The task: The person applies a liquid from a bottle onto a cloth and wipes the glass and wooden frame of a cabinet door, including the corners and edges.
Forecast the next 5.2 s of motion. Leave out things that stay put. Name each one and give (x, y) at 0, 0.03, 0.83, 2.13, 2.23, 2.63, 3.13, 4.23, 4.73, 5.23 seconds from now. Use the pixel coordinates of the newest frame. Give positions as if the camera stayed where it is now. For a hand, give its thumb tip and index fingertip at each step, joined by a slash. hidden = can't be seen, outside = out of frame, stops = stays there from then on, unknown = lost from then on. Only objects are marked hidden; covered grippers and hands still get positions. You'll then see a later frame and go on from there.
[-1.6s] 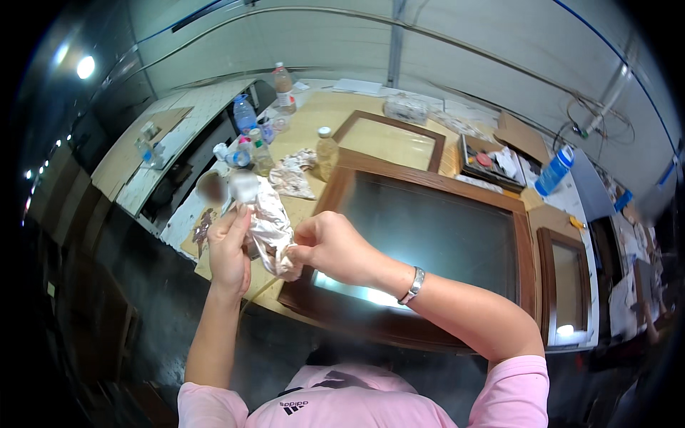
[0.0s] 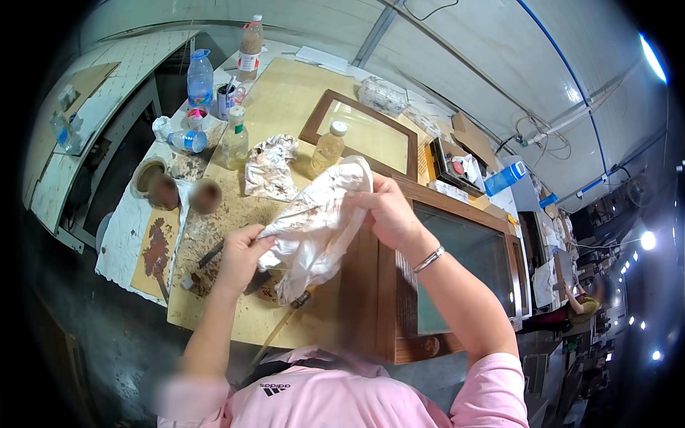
stained white cloth: (318, 223) (317, 224) (286, 238) (287, 214) (288, 214) (285, 212) (306, 217) (341, 257) (382, 339) (456, 309)
white-capped bottle of yellowish liquid: (327, 151) (327, 151) (321, 152) (357, 150) (357, 151) (323, 156) (339, 151) stops
large wood-framed glass cabinet door: (455, 267) (455, 267) (455, 267) (455, 267) (455, 267) (455, 267) (455, 267) (416, 275) (419, 268) (451, 270)
left hand: (273, 242)/(277, 239) (268, 238)/(273, 234) (278, 230)/(294, 222) (282, 191)/(290, 188) (282, 192)/(291, 189) (278, 204)/(287, 201) (316, 227)/(325, 224) (346, 311)/(350, 301) (398, 387)/(396, 372) (459, 357)/(465, 339)
right hand: (347, 196)/(340, 185) (350, 194)/(344, 183) (332, 160)/(344, 153) (314, 177)/(321, 172) (312, 180)/(319, 176) (314, 156)/(321, 152) (343, 143)/(353, 132) (508, 280)/(510, 292) (507, 278)/(503, 285) (512, 278)/(503, 293)

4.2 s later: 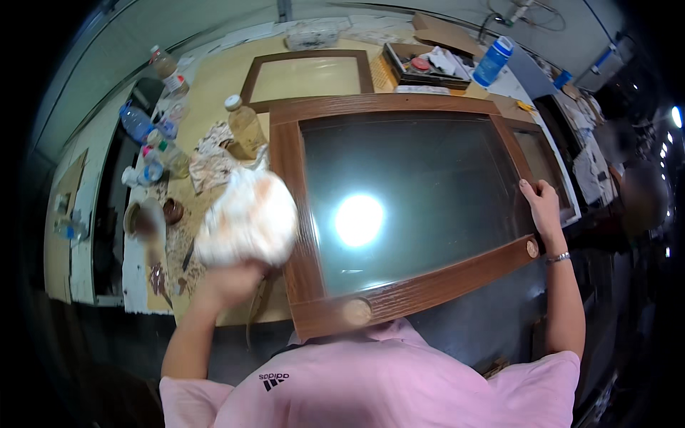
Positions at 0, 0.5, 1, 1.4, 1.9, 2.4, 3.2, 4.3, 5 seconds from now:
stained white cloth: (248, 219) (293, 306) (415, 245) (445, 232) (376, 232) (373, 203) (411, 195) (476, 174) (486, 145)
large wood-framed glass cabinet door: (405, 203) (399, 196) (429, 187) (440, 178) (422, 186) (426, 187) (422, 183) (429, 180) (434, 196)
left hand: (272, 276)/(279, 263) (338, 364)/(332, 344) (448, 312)/(455, 283) (458, 283)/(477, 261) (335, 242)/(366, 223) (378, 253)/(404, 251) (429, 252)/(460, 255) (500, 234)/(512, 220) (494, 206)/(499, 201)
right hand: (522, 181)/(533, 197) (519, 179)/(521, 189) (525, 176)/(523, 200) (526, 178)/(519, 204) (518, 197)/(523, 200) (519, 196)/(525, 200) (519, 196)/(525, 198) (533, 177)/(525, 205) (536, 175)/(522, 206)

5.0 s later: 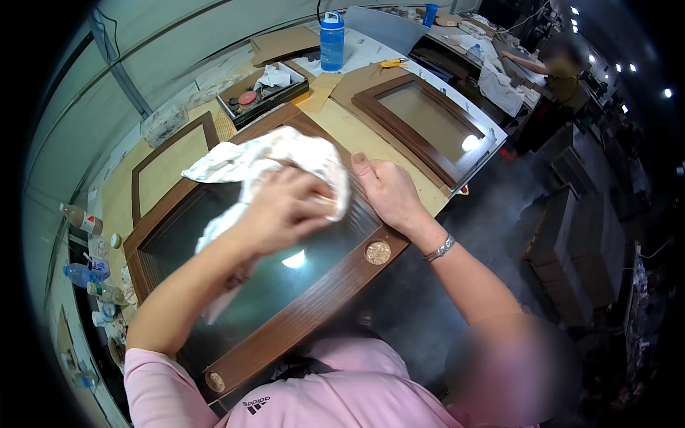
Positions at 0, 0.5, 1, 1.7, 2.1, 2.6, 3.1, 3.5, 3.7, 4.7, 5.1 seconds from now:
stained white cloth: (273, 166) (180, 195) (182, 189) (151, 284) (130, 298) (156, 317) (159, 316) (169, 289) (155, 291) (158, 312) (164, 313)
left hand: (319, 222)/(326, 210) (225, 231)/(226, 199) (194, 228)/(198, 205) (179, 315)/(181, 308) (183, 333)/(189, 330) (213, 374)/(229, 364) (205, 366)/(224, 360) (219, 317)/(234, 307) (204, 315)/(219, 305) (207, 344)/(227, 341) (214, 324)/(233, 316)
right hand: (348, 156)/(371, 192) (345, 186)/(367, 184) (356, 181)/(378, 178) (362, 177)/(382, 170) (360, 177)/(379, 175) (361, 176)/(380, 172) (358, 177)/(381, 177) (355, 181)/(379, 179) stops

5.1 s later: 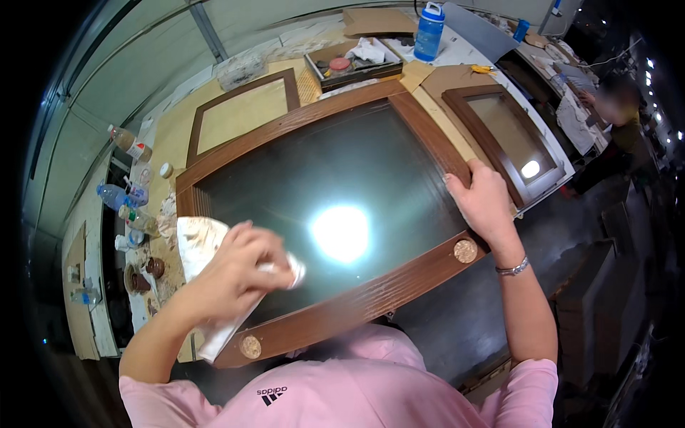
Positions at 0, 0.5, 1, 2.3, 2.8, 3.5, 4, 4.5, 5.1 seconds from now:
stained white cloth: (212, 257) (269, 234) (307, 208) (385, 191) (354, 219) (354, 222) (353, 221) (375, 185) (399, 185)
large wood-framed glass cabinet door: (330, 209) (337, 205) (335, 199) (336, 207) (336, 207) (336, 207) (336, 207) (337, 207) (347, 212)
left hand: (267, 281)/(292, 278) (353, 189)/(368, 162) (349, 126)/(354, 110) (420, 184)/(443, 186) (355, 195)/(377, 197) (358, 195)/(379, 198) (365, 195)/(378, 198) (433, 192)/(466, 187) (413, 184)/(445, 179)
right hand: (450, 177)/(470, 178) (450, 160)/(464, 181) (443, 160)/(460, 187) (453, 161)/(451, 180) (456, 178)/(461, 178) (462, 181)/(468, 181) (462, 177)/(470, 180) (489, 156)/(468, 176) (483, 150)/(468, 178)

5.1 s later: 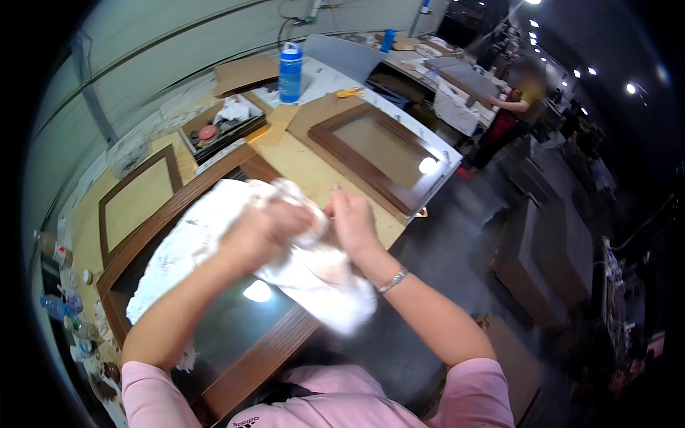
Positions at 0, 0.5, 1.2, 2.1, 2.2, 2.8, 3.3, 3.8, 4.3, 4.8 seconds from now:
stained white cloth: (262, 246) (220, 223) (113, 263) (127, 351) (134, 351) (145, 383) (129, 363) (127, 383) (152, 390) (175, 390)
large wood-framed glass cabinet door: (230, 284) (223, 282) (215, 283) (204, 285) (204, 285) (204, 290) (208, 289) (197, 282) (210, 288) (207, 285)
left hand: (275, 241)/(301, 226) (217, 210)/(226, 183) (137, 304)/(142, 285) (152, 355)/(147, 340) (167, 359)/(163, 340) (130, 345)/(124, 343) (134, 357)/(123, 348) (125, 356)/(119, 342) (146, 384)/(143, 377) (153, 426)/(149, 427)
right hand: (330, 185)/(328, 214) (286, 227)/(310, 219) (308, 226)/(318, 212) (317, 225)/(311, 213) (319, 224)/(312, 212) (295, 191)/(307, 188) (297, 191)/(302, 185) (283, 171)/(280, 161) (287, 184)/(285, 179) (292, 181)/(290, 179)

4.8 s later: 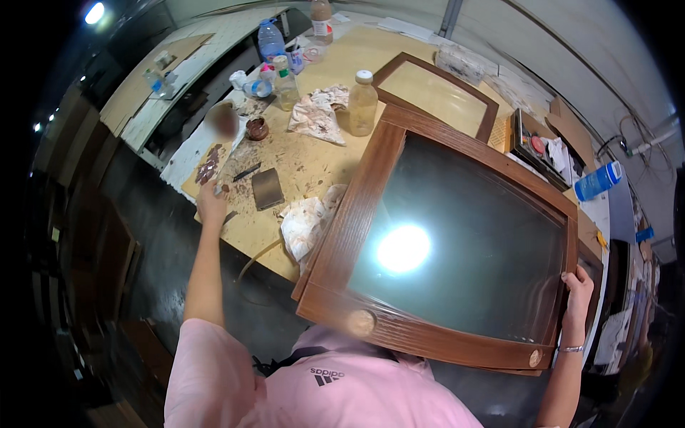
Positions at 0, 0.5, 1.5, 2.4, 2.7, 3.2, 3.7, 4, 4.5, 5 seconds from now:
large wood-framed glass cabinet door: (455, 235) (463, 251) (457, 242) (455, 243) (452, 243) (458, 250) (469, 258) (475, 256) (489, 246) (494, 248)
small grey sandpaper piece: (219, 187) (244, 179) (372, 316) (362, 330) (356, 315) (322, 305) (272, 256) (409, 330) (539, 360) hidden
left hand: (222, 188)/(216, 182) (244, 190)/(245, 171) (346, 327)/(377, 322) (346, 333)/(367, 324) (340, 321)/(359, 315) (317, 314)/(313, 285) (253, 253)/(269, 228) (400, 342)/(410, 313) (523, 359)/(533, 365) (526, 347)/(540, 357)
right hand: (566, 275)/(564, 270) (568, 273)/(565, 272) (564, 268)/(564, 271) (563, 266)/(565, 270) (562, 266)/(563, 269) (555, 258)/(559, 260) (555, 265)/(556, 271) (551, 263)/(554, 267) (552, 259)/(555, 261) (553, 258)/(556, 259)

